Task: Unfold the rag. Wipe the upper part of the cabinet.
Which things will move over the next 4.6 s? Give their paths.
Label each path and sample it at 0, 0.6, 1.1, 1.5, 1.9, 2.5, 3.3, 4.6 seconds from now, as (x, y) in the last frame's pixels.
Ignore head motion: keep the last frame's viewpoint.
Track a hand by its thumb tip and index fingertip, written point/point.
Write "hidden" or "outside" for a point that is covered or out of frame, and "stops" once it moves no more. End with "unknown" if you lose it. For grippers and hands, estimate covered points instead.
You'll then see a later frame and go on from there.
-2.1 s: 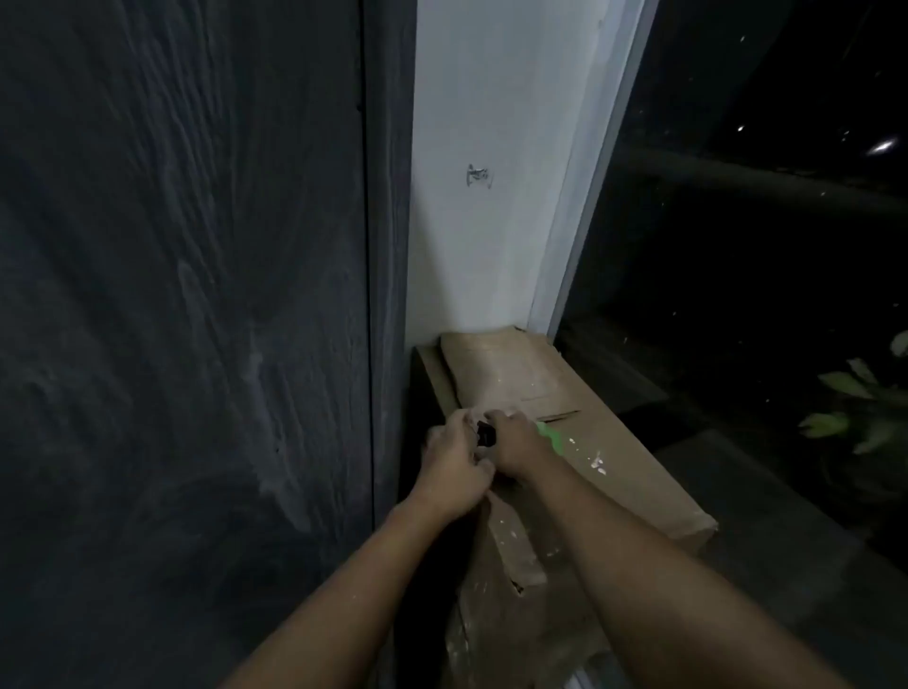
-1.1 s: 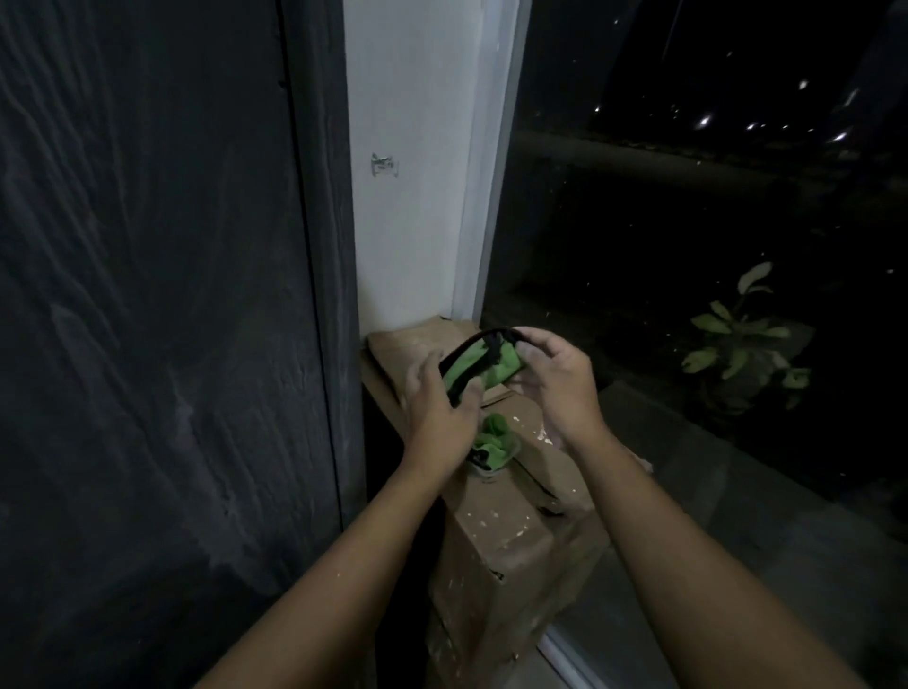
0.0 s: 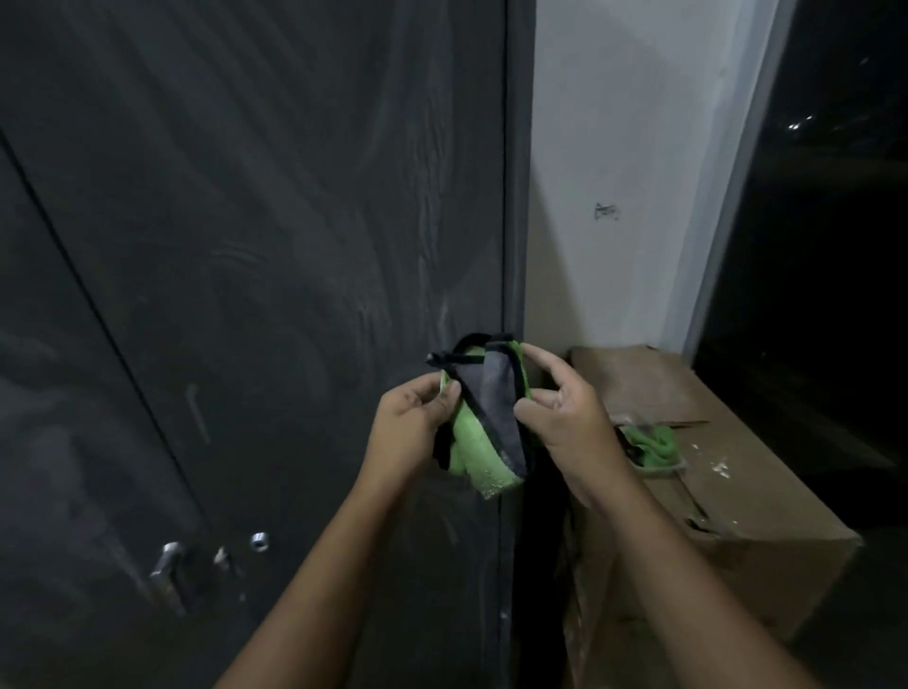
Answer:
green and gray rag with black trim: (482, 413) (259, 408) (147, 441) (115, 440) (157, 420) (211, 484) (298, 395) outside
left hand: (457, 386)/(475, 398) (210, 380)/(235, 396) (67, 368)/(107, 364) (45, 396)/(51, 383) (71, 306)/(78, 312) (126, 380)/(147, 338) (269, 310)/(288, 248) outside
right hand: (511, 406)/(514, 347) (319, 405)/(289, 374) (198, 356)/(177, 346) (129, 353)/(120, 334) (178, 348)/(163, 328) (195, 362)/(185, 354) (305, 257)/(291, 263) outside

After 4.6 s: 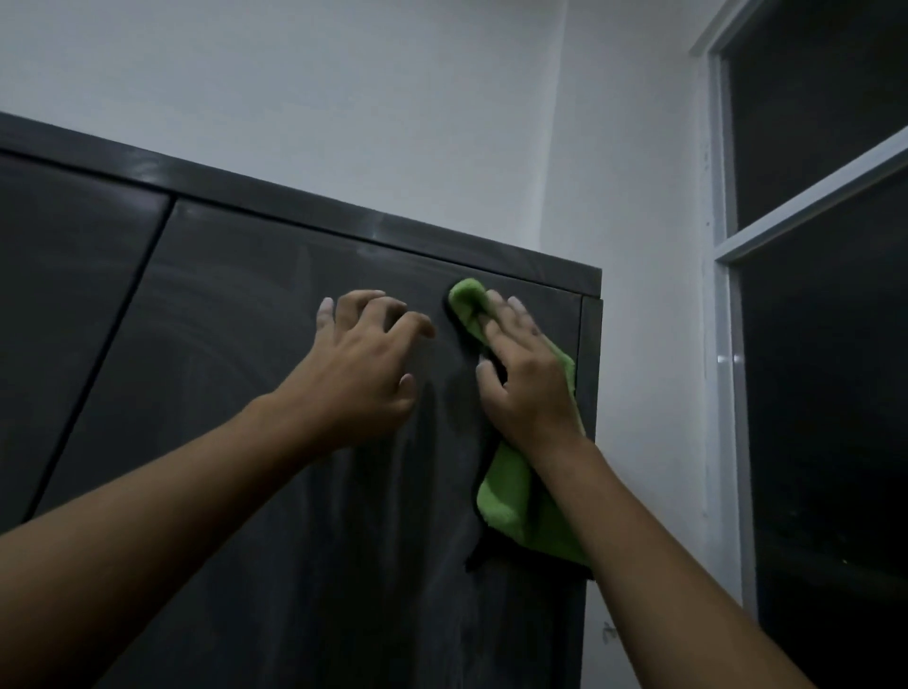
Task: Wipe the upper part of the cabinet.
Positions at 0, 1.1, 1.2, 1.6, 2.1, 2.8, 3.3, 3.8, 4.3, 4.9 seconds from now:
green and gray rag with black trim: (528, 448) (475, 388) (494, 387) (545, 401) (595, 399) (484, 337) (410, 327) (305, 299) (235, 324) (229, 274)
left hand: (415, 377)/(432, 321) (375, 369)/(412, 297) (383, 364)/(415, 296) (383, 392)/(411, 301) (397, 396)/(413, 304) (378, 392)/(412, 303) (269, 333)/(304, 295) (161, 239)/(187, 220) (278, 244)/(264, 196) (264, 217)/(280, 168)
right hand: (485, 361)/(480, 314) (458, 294)/(452, 269) (477, 300)/(467, 271) (571, 313)/(574, 279) (584, 298)/(579, 270) (437, 278)/(422, 254) (375, 252)/(364, 224) (243, 229)/(263, 195) (302, 260)/(270, 200) (378, 271)/(395, 220)

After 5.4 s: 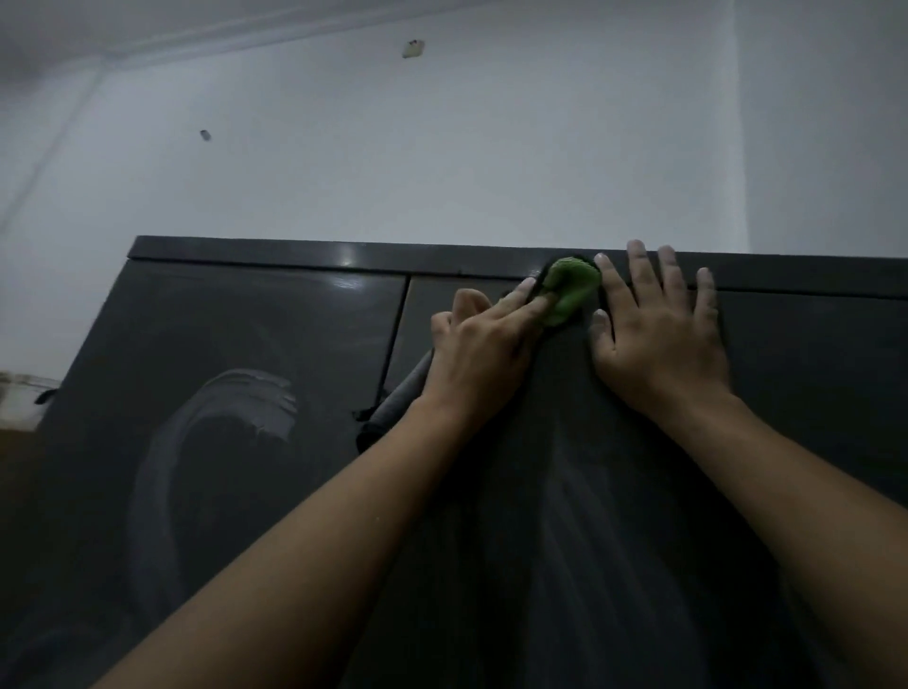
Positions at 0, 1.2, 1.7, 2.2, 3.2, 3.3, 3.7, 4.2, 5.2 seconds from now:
green and gray rag with black trim: (482, 348) (355, 327) (277, 336) (336, 294) (309, 331) (286, 335) (217, 368) (218, 357) (166, 316)
left hand: (546, 326)/(555, 287) (385, 270)/(392, 256) (276, 259)/(280, 242) (342, 247)/(351, 233) (332, 269)/(343, 262) (309, 268)/(322, 257) (228, 291)/(232, 276) (234, 286)/(241, 264) (139, 238)/(158, 224)
right hand: (600, 316)/(605, 262) (415, 309)/(439, 252) (401, 313)/(419, 255) (402, 313)/(420, 256) (399, 315)/(417, 263) (399, 316)/(415, 265) (399, 321)/(416, 268) (373, 326)/(393, 280) (226, 291)/(259, 241)

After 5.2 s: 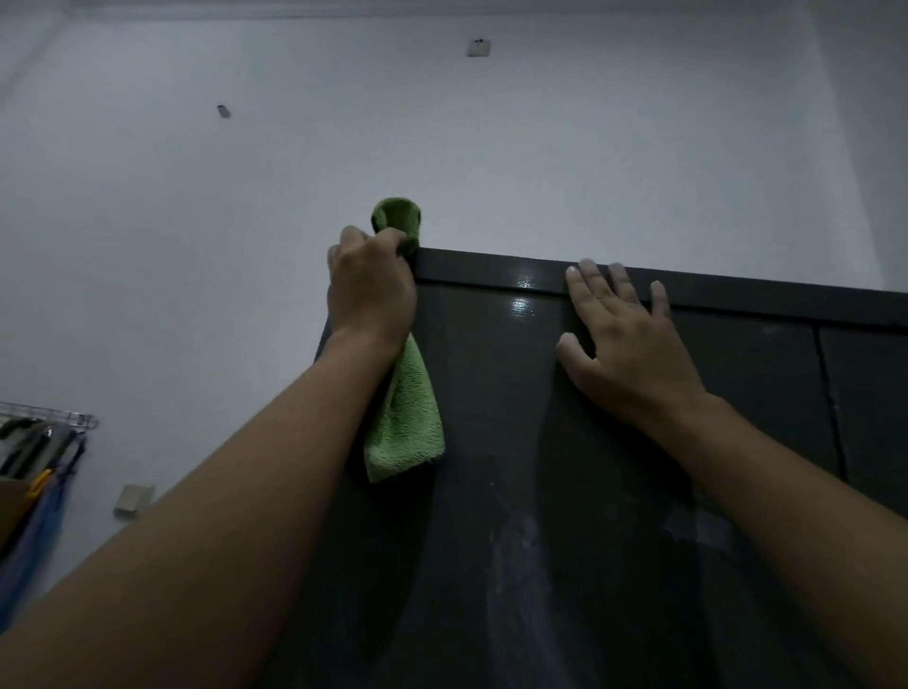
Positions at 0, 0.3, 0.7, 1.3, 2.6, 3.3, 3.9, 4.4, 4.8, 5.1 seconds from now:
green and gray rag with black trim: (403, 355) (386, 368) (339, 384) (320, 411) (399, 546) (357, 523) (462, 502) (602, 470) (629, 575) (719, 575)
left hand: (389, 247)/(399, 229) (415, 283)/(420, 261) (366, 292)/(370, 269) (347, 310)/(353, 288) (291, 386)/(302, 343) (269, 414)/(312, 392) (377, 429)/(394, 350) (420, 455)/(423, 379) (463, 477)/(474, 397) (479, 472)/(483, 399)
right hand: (566, 332)/(574, 263) (530, 322)/(556, 259) (527, 324)/(559, 257) (521, 325)/(555, 262) (433, 493)/(402, 444) (354, 439)/(316, 456) (490, 426)/(457, 417) (631, 397)/(582, 380) (660, 485)/(615, 479) (776, 497)/(716, 471)

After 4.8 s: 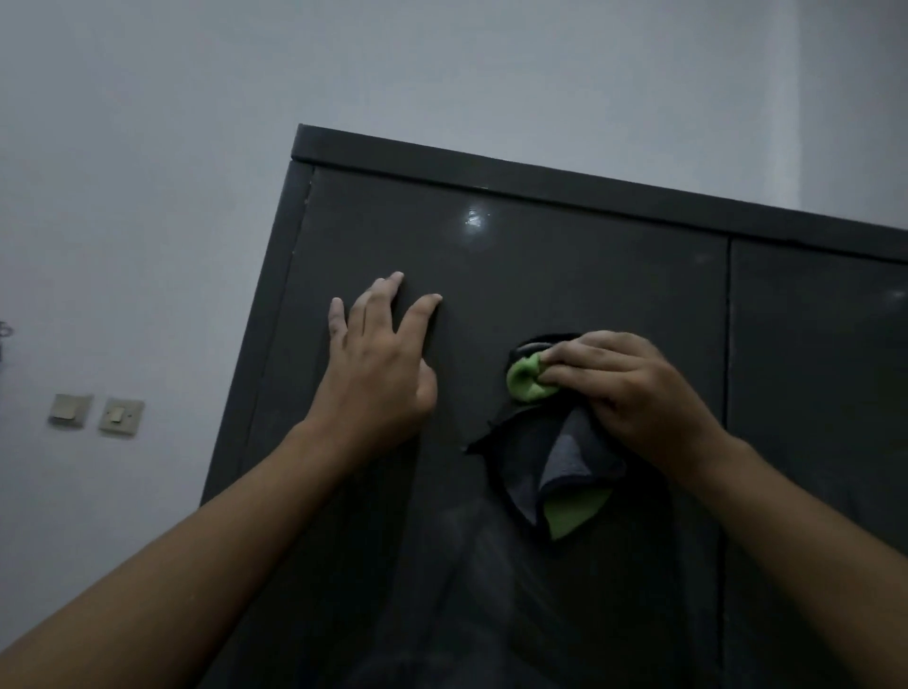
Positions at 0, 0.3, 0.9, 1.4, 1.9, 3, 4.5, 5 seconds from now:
green and gray rag with black trim: (550, 438) (620, 437) (605, 545) (555, 598) (484, 629) (325, 466) (313, 252) (327, 230)
left hand: (415, 363)/(426, 292) (429, 360)/(435, 295) (429, 357)/(426, 304) (371, 408)/(382, 349) (317, 446)/(347, 384) (218, 414)/(247, 392) (244, 342)/(229, 282) (282, 312)/(268, 252)
right hand: (583, 367)/(547, 365) (671, 376)/(629, 359) (612, 482)/(567, 453) (562, 525)/(522, 484) (491, 553)/(447, 520) (344, 402)/(313, 355) (334, 193)/(293, 143) (333, 165)/(291, 110)

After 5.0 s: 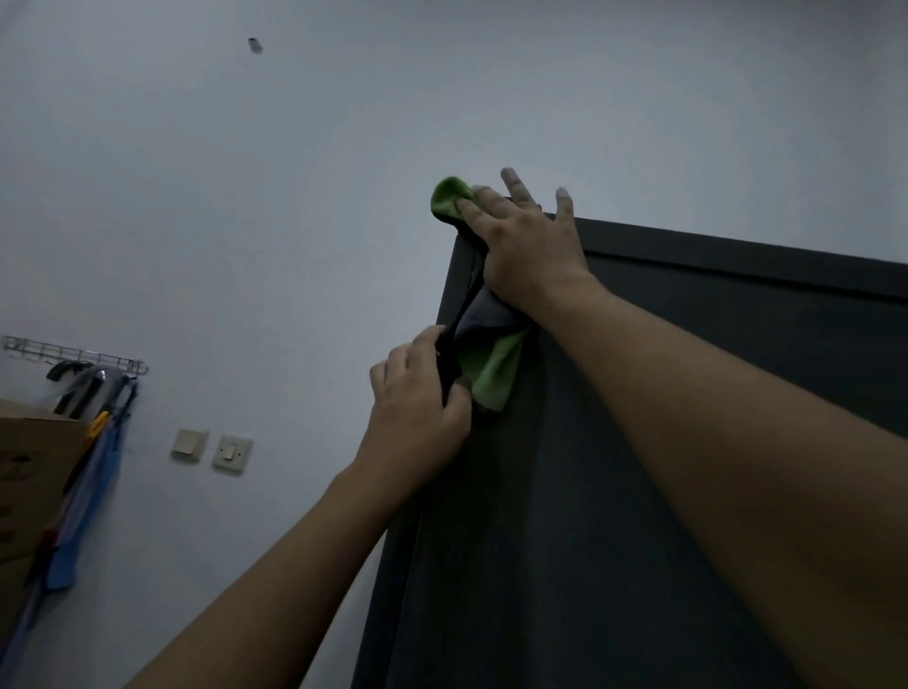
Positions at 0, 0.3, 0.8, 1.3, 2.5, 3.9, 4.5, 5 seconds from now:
green and gray rag with black trim: (485, 298) (486, 322) (488, 294) (466, 387) (731, 546) outside outside outside
left hand: (456, 382)/(442, 323) (443, 382)/(446, 296) (460, 372)/(465, 284) (450, 426)/(453, 325) (791, 527)/(730, 414) outside outside outside
right hand: (501, 239)/(463, 190) (501, 285)/(461, 230) (480, 240)/(444, 204) (489, 358)/(455, 311) (762, 490)/(730, 409) outside outside outside

